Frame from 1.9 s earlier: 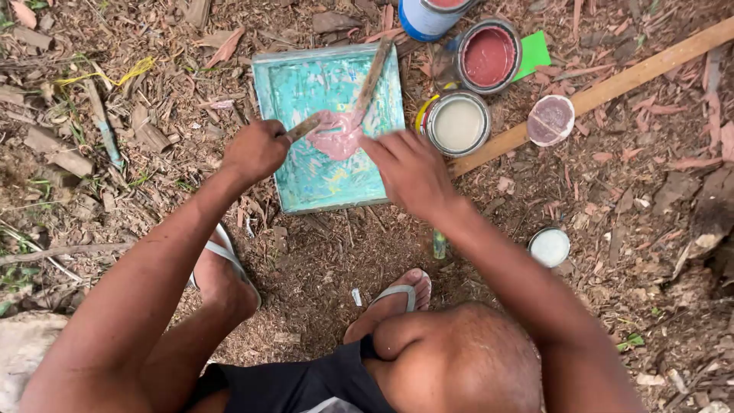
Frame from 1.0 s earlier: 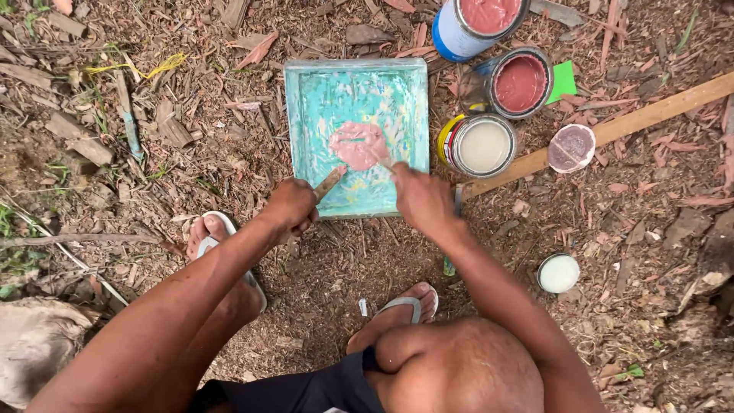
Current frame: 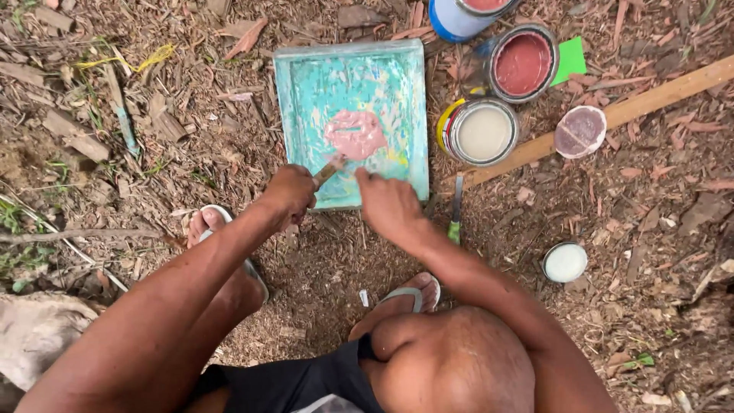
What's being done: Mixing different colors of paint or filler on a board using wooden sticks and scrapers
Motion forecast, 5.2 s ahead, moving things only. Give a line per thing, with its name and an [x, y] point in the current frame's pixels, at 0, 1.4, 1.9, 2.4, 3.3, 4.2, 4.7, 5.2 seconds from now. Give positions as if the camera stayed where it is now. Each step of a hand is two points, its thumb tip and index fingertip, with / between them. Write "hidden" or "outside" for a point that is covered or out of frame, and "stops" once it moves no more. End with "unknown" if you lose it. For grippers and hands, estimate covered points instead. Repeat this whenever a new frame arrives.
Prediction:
flat wooden mixing stick: [320, 178] [324, 181] [328, 187] [325, 186] [334, 187] [339, 182] [337, 186] [333, 190]
wooden stick with pink-coated tip: [356, 170] [367, 176] [362, 184] [372, 181] [365, 188] [373, 176] [371, 175] [380, 172]
left hand: [315, 183]/[316, 188] [308, 189]/[315, 196] [324, 198]/[322, 204] [312, 192]/[314, 203] [316, 211]/[324, 192] [326, 211]/[328, 198] [318, 216]/[320, 207] [328, 211]/[321, 208]
right hand: [370, 196]/[362, 189] [382, 208]/[379, 193] [378, 205]/[373, 196] [383, 205]/[377, 194] [379, 209]/[373, 202] [390, 195]/[385, 188] [390, 190]/[386, 186] [395, 196]/[389, 184]

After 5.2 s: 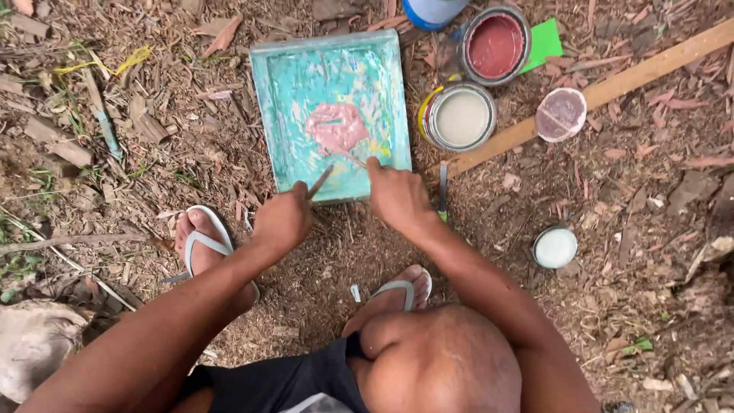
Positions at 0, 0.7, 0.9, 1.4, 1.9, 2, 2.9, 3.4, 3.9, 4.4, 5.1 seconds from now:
flat wooden mixing stick: [317, 185] [334, 182] [334, 176] [339, 178] [332, 183] [326, 200] [301, 169] [276, 140] [410, 182] [510, 201] [508, 178]
wooden stick with pink-coated tip: [360, 163] [344, 173] [373, 149] [376, 146] [386, 139] [387, 136] [379, 147] [372, 156] [384, 165] [401, 179] [407, 182]
left hand: [312, 205]/[305, 203] [325, 197]/[326, 202] [324, 195]/[326, 199] [326, 196]/[328, 203] [325, 187]/[330, 192] [322, 191]/[336, 201] [301, 174]/[317, 180] [269, 122]/[295, 147] [411, 195]/[423, 178] [453, 213]/[457, 201] [450, 209]/[461, 212]
right hand: [378, 187]/[372, 175] [367, 197]/[361, 186] [394, 172]/[386, 165] [388, 167]/[390, 161] [400, 165]/[399, 162] [399, 162]/[401, 159] [385, 166]/[384, 150] [389, 190]/[383, 165] [426, 219]/[419, 202] [500, 232]/[515, 211] [492, 216]/[511, 182]

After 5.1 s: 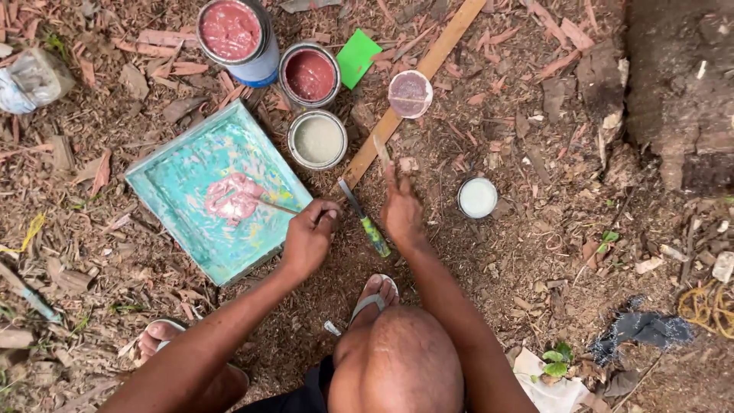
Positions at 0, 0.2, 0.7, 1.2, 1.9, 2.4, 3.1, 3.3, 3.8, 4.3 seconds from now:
flat wooden mixing stick: [387, 162] [384, 164] [385, 176] [382, 183] [397, 171] [393, 174] [444, 195] [430, 195] [409, 191] [410, 198]
wooden stick with pink-coated tip: [287, 210] [285, 209] [283, 209] [283, 210] [285, 210] [272, 201] [282, 210] stops
left hand: [329, 213]/[341, 211] [334, 212]/[347, 211] [333, 214]/[346, 214] [331, 212]/[341, 211] [322, 213]/[333, 211] [299, 193]/[311, 192] [363, 253]/[368, 294] [349, 237]/[354, 270] [344, 220]/[358, 213] [308, 189]/[313, 175]
right hand: [394, 198]/[390, 164] [392, 202]/[390, 167] [393, 197]/[390, 182] [391, 196]/[390, 187] [408, 178]/[400, 179] [407, 186]/[400, 183] [453, 208]/[443, 203] [434, 211]/[428, 201] [419, 203]/[404, 194] [417, 215]/[397, 202]

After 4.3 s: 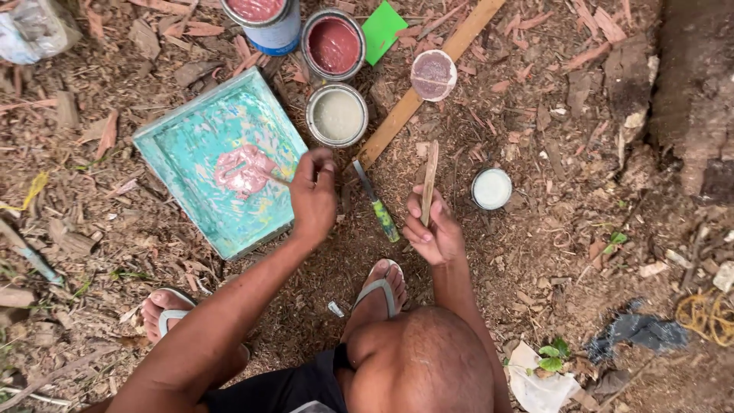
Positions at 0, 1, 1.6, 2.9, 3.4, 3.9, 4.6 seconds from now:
flat wooden mixing stick: [429, 184] [439, 203] [469, 195] [212, 222] [134, 212] [104, 219] [105, 210]
yellow can of cream filler: [337, 115] [351, 116] [343, 72] [97, 216] [72, 211] [91, 218] [94, 216]
left hand: [326, 167]/[331, 152] [369, 154]/[316, 92] [375, 136]/[283, 26] [103, 257]/[81, 186] [69, 240]/[68, 181] [40, 205]/[86, 187] [51, 207]/[94, 188]
right hand: [436, 202]/[415, 187] [436, 221]/[417, 199] [457, 214]/[443, 192] [232, 243]/[221, 214] [178, 223]/[145, 206] [145, 233]/[124, 218] [131, 221]/[133, 211]

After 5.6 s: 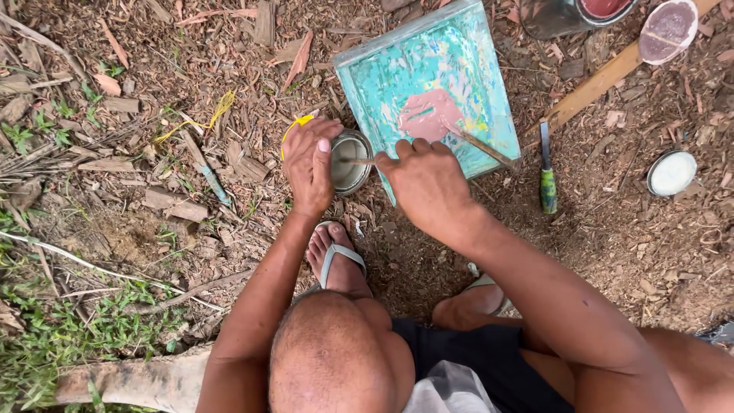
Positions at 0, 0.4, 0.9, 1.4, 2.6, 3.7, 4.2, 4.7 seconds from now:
flat wooden mixing stick: [365, 162] [376, 165] [371, 188] [364, 184] [358, 178] [354, 179] [359, 186] [410, 160]
yellow can of cream filler: [335, 157] [339, 159] [339, 159] [333, 156] [333, 156] [325, 158] [323, 158] [307, 160]
left hand: [319, 143]/[342, 132] [335, 149]/[352, 137] [331, 156]/[349, 140] [294, 145]/[318, 129] [286, 144]/[315, 128] [274, 147]/[306, 130] [273, 146]/[304, 129] [248, 154]/[277, 138]
right hand: [396, 168]/[387, 162] [407, 173]/[388, 167] [387, 186]/[373, 183] [366, 203]/[367, 188] [373, 188]/[366, 180] [374, 190]/[362, 191] [363, 205]/[354, 202] [418, 159]/[393, 163]

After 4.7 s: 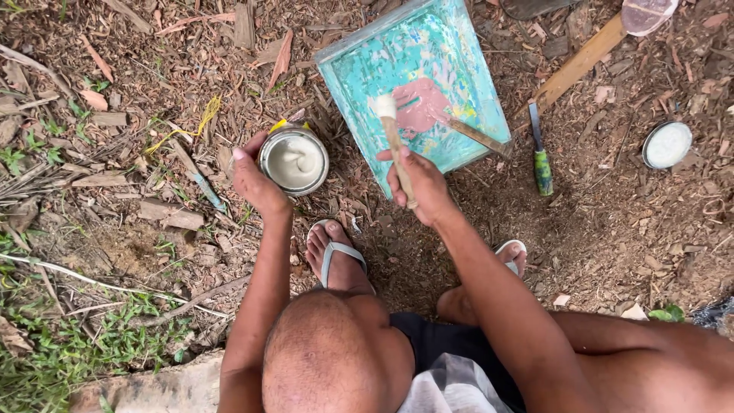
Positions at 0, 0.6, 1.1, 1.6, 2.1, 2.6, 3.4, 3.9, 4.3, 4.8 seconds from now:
flat wooden mixing stick: [397, 150] [394, 135] [399, 129] [399, 124] [397, 123] [390, 128] [397, 122] [395, 129] stops
wooden stick with pink-coated tip: [474, 134] [474, 134] [464, 134] [433, 130] [432, 121] [428, 129] [436, 121] [434, 133] [432, 125] [436, 134]
left hand: [233, 156]/[262, 138] [399, 146]/[396, 158] [397, 142]/[404, 150] [395, 136]/[401, 144] [391, 135]/[393, 142] [384, 137]/[385, 144] [382, 132]/[383, 136] [381, 155]/[385, 135] [377, 150]/[386, 129] [372, 153]/[388, 134]
right hand: [404, 148]/[380, 156] [401, 169]/[391, 154] [473, 151]/[474, 150] [442, 158]/[437, 136] [449, 153]/[440, 132] [440, 169]/[430, 141] [448, 153]/[440, 128] [443, 177]/[439, 150] [450, 157]/[440, 132] [449, 165]/[444, 146]

